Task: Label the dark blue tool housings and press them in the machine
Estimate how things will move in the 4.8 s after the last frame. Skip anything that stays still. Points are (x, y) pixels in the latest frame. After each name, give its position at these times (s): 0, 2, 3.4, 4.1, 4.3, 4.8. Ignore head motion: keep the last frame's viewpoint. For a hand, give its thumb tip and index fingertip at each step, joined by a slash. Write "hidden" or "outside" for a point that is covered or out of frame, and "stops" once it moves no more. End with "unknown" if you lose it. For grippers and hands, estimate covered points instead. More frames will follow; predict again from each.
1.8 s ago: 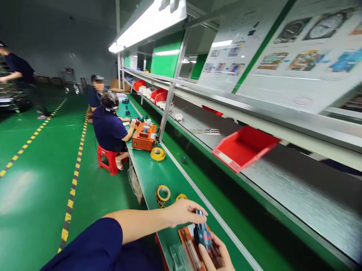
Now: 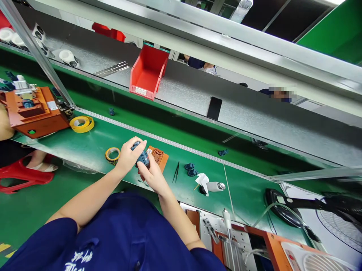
dark blue tool housing: (142, 156) (150, 199) outside outside stops
left hand: (146, 141)/(144, 148) (143, 209)/(155, 191) outside outside outside outside
right hand: (137, 163)/(139, 159) (147, 195)/(149, 192) outside outside outside outside

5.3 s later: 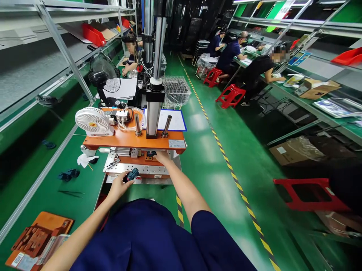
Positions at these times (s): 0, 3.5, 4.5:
dark blue tool housing: hidden outside (7, 186)
left hand: (133, 179)/(131, 172) (49, 238)/(47, 229) (39, 241)/(40, 239)
right hand: (150, 152)/(152, 149) (23, 236)/(29, 230) (19, 185)/(18, 184)

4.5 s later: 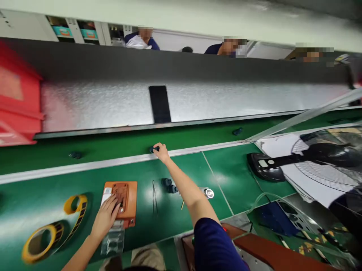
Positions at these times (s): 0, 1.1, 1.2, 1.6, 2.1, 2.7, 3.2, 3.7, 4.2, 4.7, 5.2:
dark blue tool housing: (154, 150) (101, 235) (112, 210) (117, 197) (120, 195) stops
black tweezers: (154, 196) (154, 196) (154, 196) (154, 196) (156, 196) (154, 199) (110, 203) (94, 197) (132, 187) (137, 187) (137, 187)
clear hinged jig lid: (113, 240) (113, 240) (113, 240) (113, 240) (115, 210) (108, 212) stops
left hand: (119, 206)/(120, 200) (84, 253)/(99, 244) (88, 252)/(97, 245) (98, 252)/(99, 238) (107, 214)/(111, 201) (86, 205)/(87, 203) (71, 219)/(73, 216) (70, 221)/(70, 224) (90, 202)/(86, 194) (115, 230)/(118, 216) (115, 229)/(119, 216)
right hand: (154, 150)/(154, 147) (97, 249)/(104, 216) (109, 222)/(113, 196) (112, 210)/(115, 188) (149, 205)/(156, 200) (147, 209)/(150, 205) (95, 211)/(99, 206) (77, 209)/(82, 205) (117, 194)/(121, 192) (124, 195)/(127, 193) (124, 195)/(126, 194)

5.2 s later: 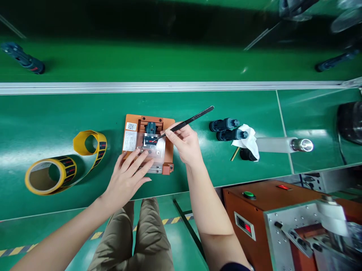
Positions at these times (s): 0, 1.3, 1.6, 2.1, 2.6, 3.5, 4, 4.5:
black tweezers: (187, 122) (190, 138) (193, 141) stops
clear hinged jig lid: (152, 151) (149, 193) (144, 184) stops
left hand: (148, 176)/(153, 161) (146, 208)/(151, 212) (133, 195)/(142, 191) (134, 181)/(130, 165) (134, 180)/(130, 165) unknown
right hand: (166, 131)/(167, 131) (191, 147)/(192, 138) (190, 148)/(193, 137) (160, 153)/(151, 145) (156, 146)/(147, 141) unknown

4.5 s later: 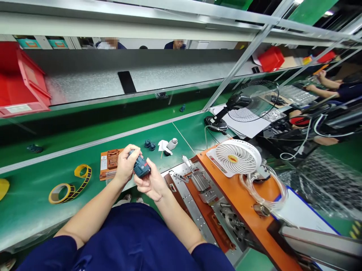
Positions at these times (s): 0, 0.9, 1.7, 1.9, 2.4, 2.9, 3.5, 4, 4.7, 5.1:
dark blue tool housing: (140, 165) (126, 150) (134, 153) (138, 157) (151, 175) (171, 205) (167, 205) (163, 205) stops
left hand: (139, 149)/(140, 154) (110, 138)/(121, 134) (120, 141)/(133, 139) (127, 151)/(137, 145) (151, 177)/(154, 177) (169, 215)/(175, 203) (167, 214)/(172, 202) (160, 215)/(167, 203) (160, 213)/(167, 204) (161, 212)/(166, 203)
right hand: (147, 156)/(136, 171) (111, 162)/(124, 145) (122, 160)/(132, 146) (127, 163)/(136, 151) (145, 185)/(150, 173) (175, 212)/(176, 205) (172, 207)/(172, 205) (166, 205)/(166, 204) stops

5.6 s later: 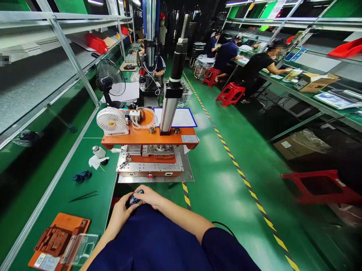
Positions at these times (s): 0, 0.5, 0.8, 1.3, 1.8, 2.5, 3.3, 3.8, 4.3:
dark blue tool housing: hidden hidden hidden hidden hidden (162, 151) (189, 165) (186, 166) (132, 203)
dark blue tool housing: (136, 198) (136, 199) (136, 200) (138, 200) (139, 199) (143, 175) (162, 156) (165, 154) hidden
left hand: (136, 203)/(134, 193) (137, 204)/(135, 194) (137, 205)/(135, 195) (138, 207)/(136, 196) (140, 206)/(137, 195) (145, 178)/(142, 170) (163, 155)/(159, 151) unknown
right hand: (132, 195)/(135, 194) (133, 196)/(135, 195) (133, 197)/(135, 195) (134, 197)/(136, 196) (135, 197)/(136, 196) (163, 153)/(162, 149) (189, 167)/(189, 167) (186, 162)/(182, 163) (135, 203)/(133, 199)

